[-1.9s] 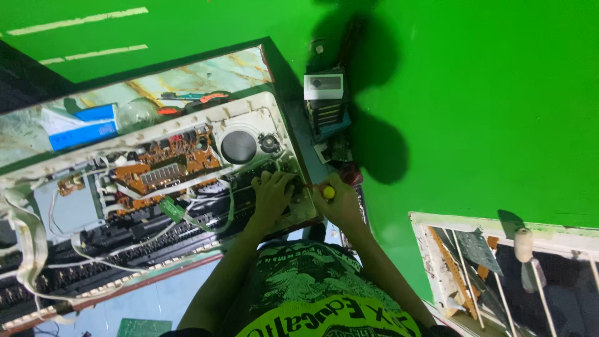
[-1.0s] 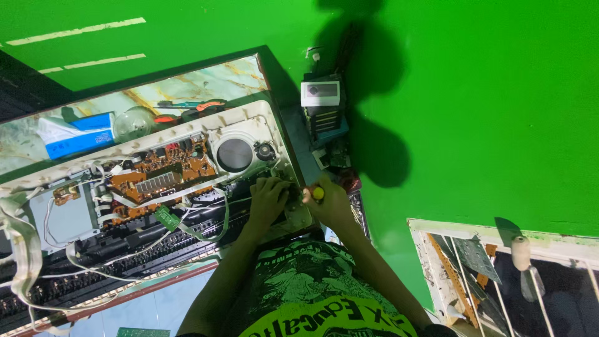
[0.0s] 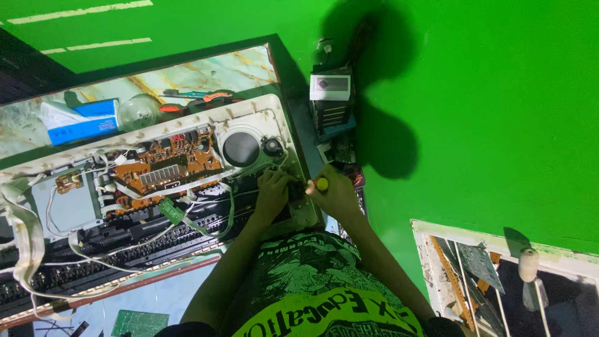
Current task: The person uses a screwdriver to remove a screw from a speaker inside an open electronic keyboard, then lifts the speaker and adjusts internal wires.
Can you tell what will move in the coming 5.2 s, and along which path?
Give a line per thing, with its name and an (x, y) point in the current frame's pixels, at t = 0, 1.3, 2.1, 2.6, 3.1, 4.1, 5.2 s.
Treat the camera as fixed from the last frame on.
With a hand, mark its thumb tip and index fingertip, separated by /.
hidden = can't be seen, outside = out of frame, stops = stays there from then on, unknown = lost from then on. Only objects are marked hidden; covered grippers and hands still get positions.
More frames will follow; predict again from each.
red screwdriver with yellow cap: (318, 184) (302, 181) (306, 179) (302, 176) (300, 174) (308, 178) (307, 174)
left hand: (287, 185)/(294, 180) (296, 189)/(298, 181) (300, 192)/(302, 185) (300, 185)/(302, 179) stops
right hand: (307, 185)/(321, 182) (291, 183)/(308, 163) (300, 184)/(308, 168) (302, 174)/(305, 164) (296, 181)/(311, 168) (300, 179)/(311, 161) (301, 183)/(302, 160)

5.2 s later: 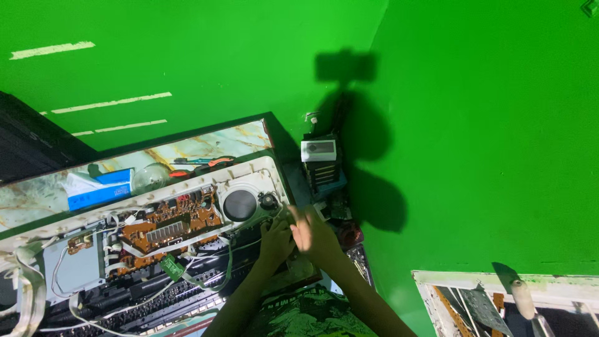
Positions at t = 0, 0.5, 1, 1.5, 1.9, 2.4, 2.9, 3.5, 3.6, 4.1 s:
right hand: (293, 229)/(293, 208) (291, 225)/(293, 213) (292, 227)/(281, 208) (281, 231)/(282, 221) (296, 227)/(288, 207) (295, 225)/(289, 208) (294, 227)/(287, 210) (298, 227)/(292, 210) (292, 230)/(292, 213) (298, 233)/(288, 214)

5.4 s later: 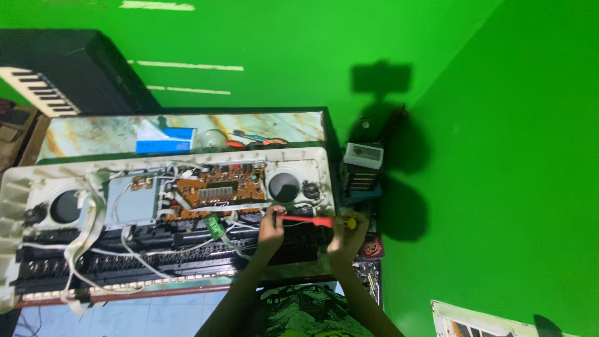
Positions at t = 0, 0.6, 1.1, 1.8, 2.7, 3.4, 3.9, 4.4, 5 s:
red screwdriver with yellow cap: (316, 221) (271, 231) (249, 232) hidden hidden (247, 215) stops
clear plastic cup: (210, 141) (210, 141) (210, 141) (210, 141) (220, 143) (202, 167) (192, 187) (189, 190) (189, 184)
left hand: (282, 211)/(282, 209) (266, 224)/(263, 220) (246, 216)/(242, 213) (196, 143)/(195, 140) (208, 146)/(209, 140) (190, 168)/(190, 161) (186, 186)/(187, 178) (171, 178)/(190, 169) (168, 179)/(187, 174)
right hand: (339, 221)/(348, 215) (285, 238)/(280, 231) (264, 226)/(262, 215) (224, 146)/(224, 140) (229, 143)/(233, 140) (222, 171)/(222, 169) (216, 189)/(214, 184) (210, 191)/(211, 187) (205, 180)/(207, 179)

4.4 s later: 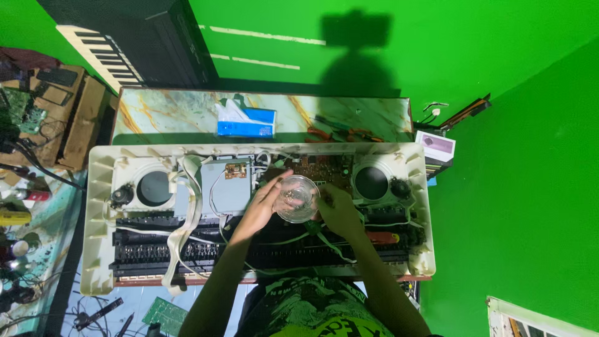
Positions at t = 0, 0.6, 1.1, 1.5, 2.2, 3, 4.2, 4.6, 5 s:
red screwdriver with yellow cap: (378, 238) (378, 238) (378, 238) (378, 238) (378, 238) (378, 238) (378, 238) (369, 265) (361, 260)
clear plastic cup: (297, 198) (294, 190) (293, 142) (295, 129) (295, 133) (289, 125) stops
left hand: (279, 183)/(291, 171) (265, 179)/(280, 173) (272, 141)/(273, 133) (279, 131)/(276, 125) (286, 140)/(286, 132) (300, 180)/(299, 174) (329, 243)/(333, 231) (328, 240)/(332, 234) (316, 238)/(318, 217)
right hand: (316, 200)/(313, 194) (313, 188)/(311, 186) (307, 141)/(308, 134) (310, 131)/(312, 135) (305, 136)/(311, 134) (324, 169)/(328, 165) (354, 245)/(352, 234) (346, 258)/(353, 244) (343, 254)/(347, 246)

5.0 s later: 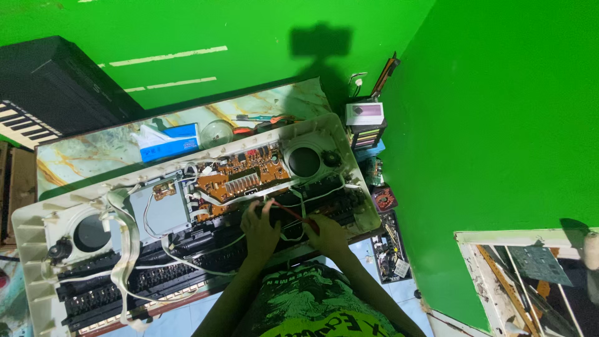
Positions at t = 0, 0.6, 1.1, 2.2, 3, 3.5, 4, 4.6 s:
red screwdriver with yellow cap: (301, 218) (295, 223) (317, 211) (427, 197) (407, 169) (404, 166) stops
left hand: (278, 222)/(270, 202) (272, 229)/(271, 218) (311, 223)/(310, 215) (371, 203)/(366, 189) (366, 199)/(355, 188) (368, 197)/(360, 189) (370, 197)/(358, 181) (367, 196)/(356, 180)
right hand: (303, 227)/(307, 218) (299, 229)/(303, 221) (318, 227)/(318, 220) (388, 214)/(389, 214) (377, 196)/(381, 196) (375, 193)/(373, 187) (374, 195)/(369, 181) (374, 193)/(371, 182)

